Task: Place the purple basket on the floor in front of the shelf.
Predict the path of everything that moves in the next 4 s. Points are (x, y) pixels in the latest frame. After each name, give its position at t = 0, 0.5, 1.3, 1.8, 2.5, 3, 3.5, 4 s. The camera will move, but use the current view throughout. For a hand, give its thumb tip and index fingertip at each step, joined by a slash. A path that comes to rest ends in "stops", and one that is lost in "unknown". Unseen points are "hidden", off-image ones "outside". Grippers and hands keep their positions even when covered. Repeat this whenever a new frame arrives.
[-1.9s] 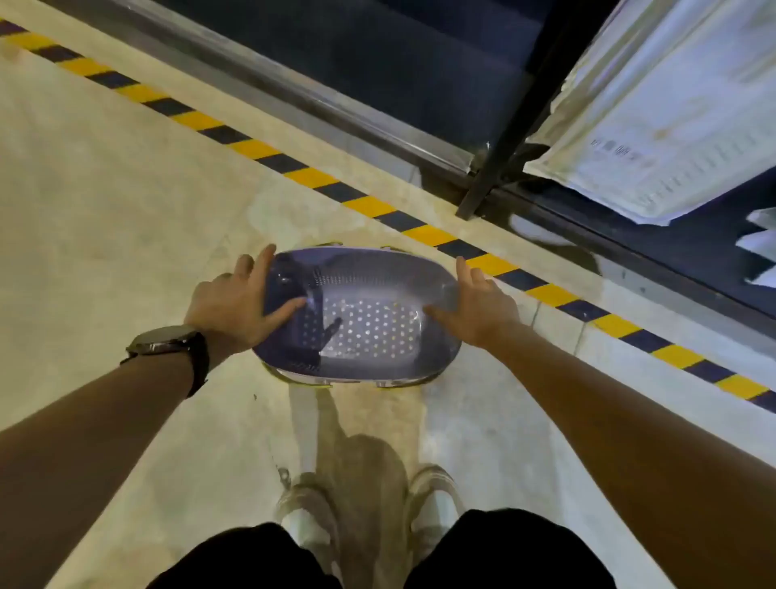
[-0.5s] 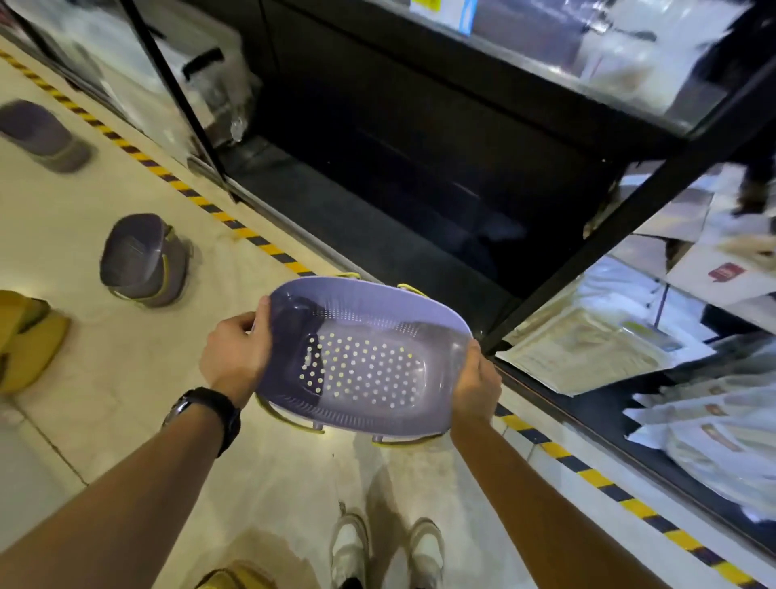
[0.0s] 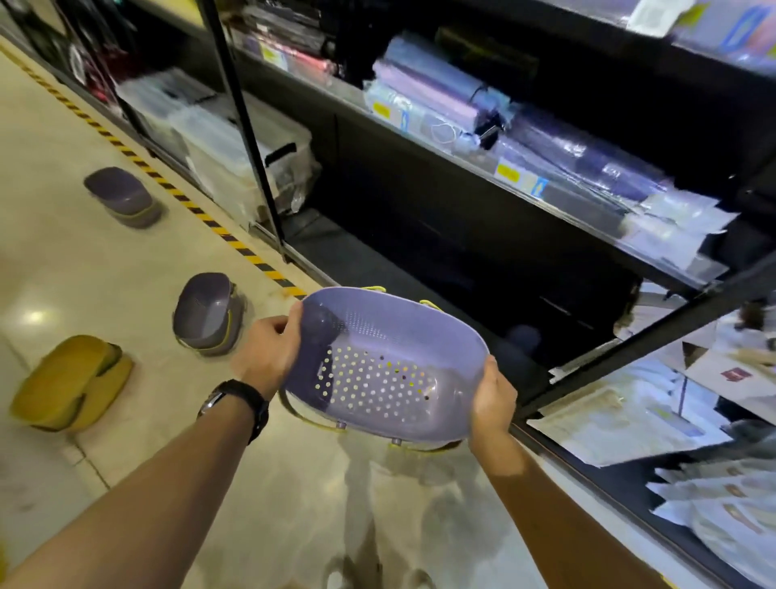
purple basket with yellow handles: (386, 364) (345, 273) (330, 236) (344, 283) (360, 337) stops
left hand: (297, 298)/(295, 345) (267, 216)/(263, 260) (294, 180)/(285, 210) (313, 230)/(301, 254) (340, 300)/(335, 315) (343, 307)/(339, 320) (345, 307)/(342, 319) (345, 307)/(343, 313)
right hand: (489, 356)/(477, 366) (438, 268)/(420, 282) (404, 263)/(388, 272) (403, 307)/(396, 312) (398, 356)/(387, 356) (403, 356)/(399, 357) (404, 355)/(404, 357) (405, 352)/(406, 355)

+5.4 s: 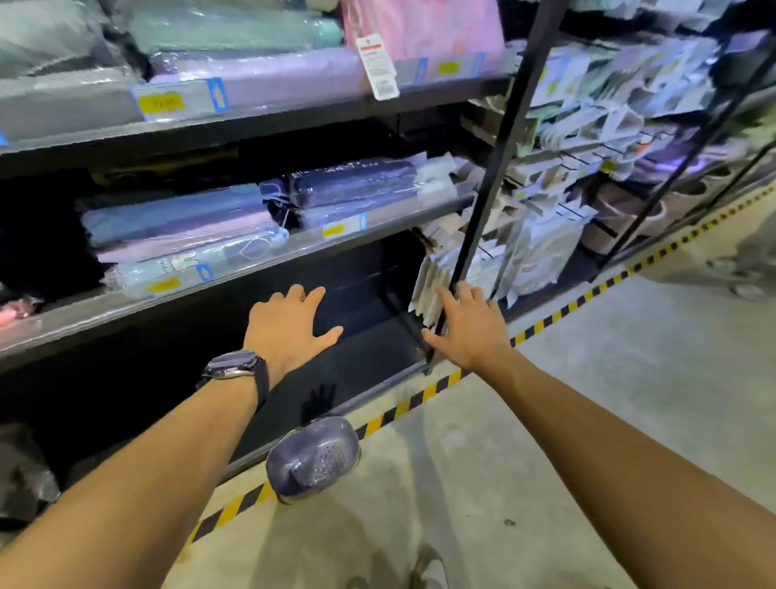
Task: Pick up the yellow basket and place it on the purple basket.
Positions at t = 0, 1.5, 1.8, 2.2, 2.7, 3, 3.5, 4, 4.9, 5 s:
left hand: (340, 324)/(321, 282) outside outside outside outside outside outside outside outside outside
right hand: (423, 326)/(441, 286) outside outside outside outside outside outside outside outside outside

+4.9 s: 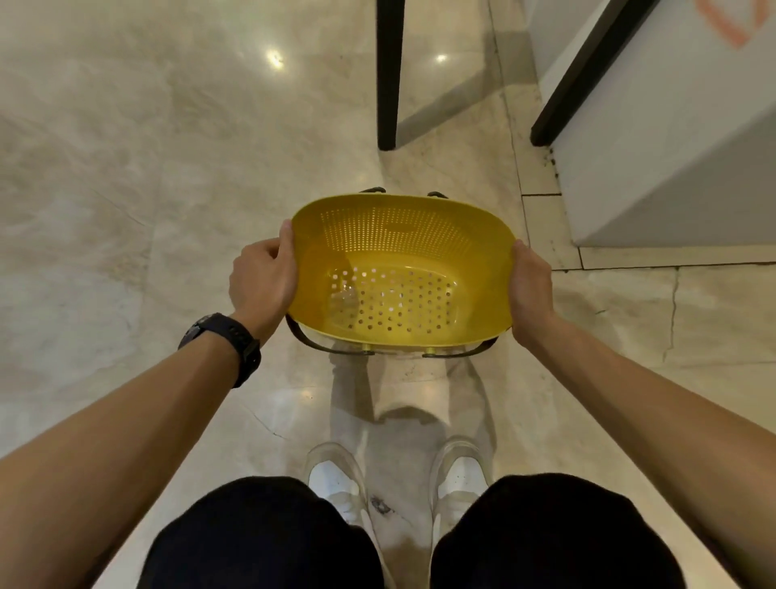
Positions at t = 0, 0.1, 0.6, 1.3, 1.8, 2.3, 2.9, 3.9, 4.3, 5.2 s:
yellow basket with dark handles: (401, 272) (406, 261) hidden hidden hidden hidden hidden hidden outside outside
left hand: (286, 221)/(288, 273) (273, 191)/(282, 258) unknown
right hand: (514, 246)/(497, 258) (541, 231)/(520, 246) unknown

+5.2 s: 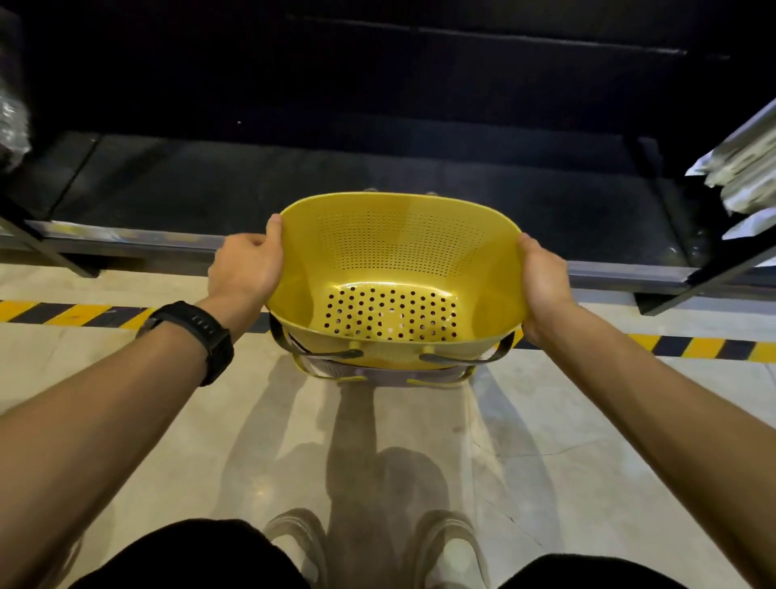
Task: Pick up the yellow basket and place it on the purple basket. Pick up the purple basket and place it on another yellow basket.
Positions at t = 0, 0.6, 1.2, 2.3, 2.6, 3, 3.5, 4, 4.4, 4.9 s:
yellow basket with dark handles: (395, 274) (395, 292) (392, 297) (400, 312) stops
left hand: (278, 210)/(276, 253) (286, 236)/(291, 281) (299, 242)/(283, 272) unknown
right hand: (518, 236)/(504, 249) (498, 259)/(480, 267) (495, 238)/(498, 246) unknown

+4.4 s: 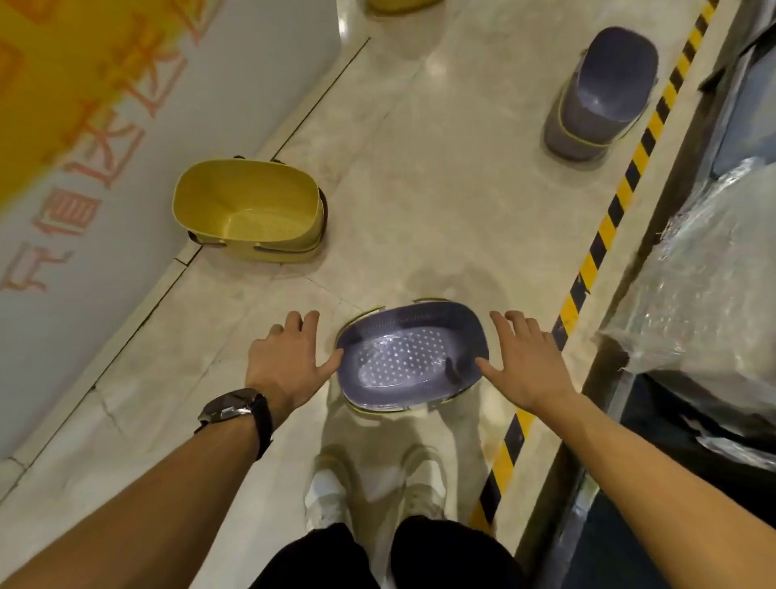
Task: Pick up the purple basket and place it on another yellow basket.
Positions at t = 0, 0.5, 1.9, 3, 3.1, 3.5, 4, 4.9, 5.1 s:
purple basket with yellow handles: (411, 355) (409, 355) (540, 289) outside outside outside outside outside outside
left hand: (341, 344)/(311, 308) (348, 343)/(333, 348) (387, 174)/(377, 244) outside outside outside outside outside outside
right hand: (474, 356)/(494, 311) (463, 328)/(466, 319) (764, 273)/(694, 299) outside outside unknown

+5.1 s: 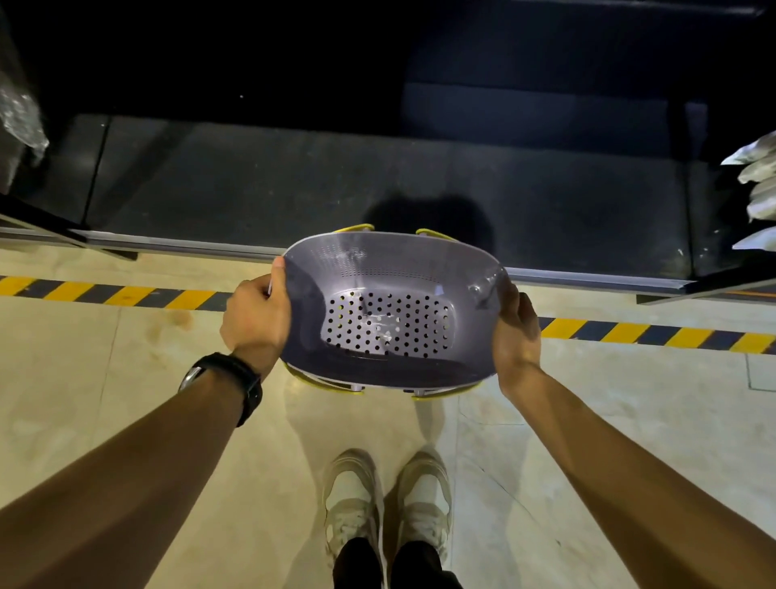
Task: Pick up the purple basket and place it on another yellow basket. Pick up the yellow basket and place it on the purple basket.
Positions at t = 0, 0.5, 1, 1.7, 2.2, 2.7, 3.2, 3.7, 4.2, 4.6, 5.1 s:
purple basket with yellow handles: (392, 311) (392, 313) (325, 330) (325, 330) (325, 330) hidden hidden hidden hidden hidden hidden
left hand: (275, 256)/(285, 303) (276, 265)/(289, 309) (216, 275)/(194, 279) unknown
right hand: (514, 284)/(492, 299) (502, 298)/(487, 310) (486, 260)/(507, 243) unknown

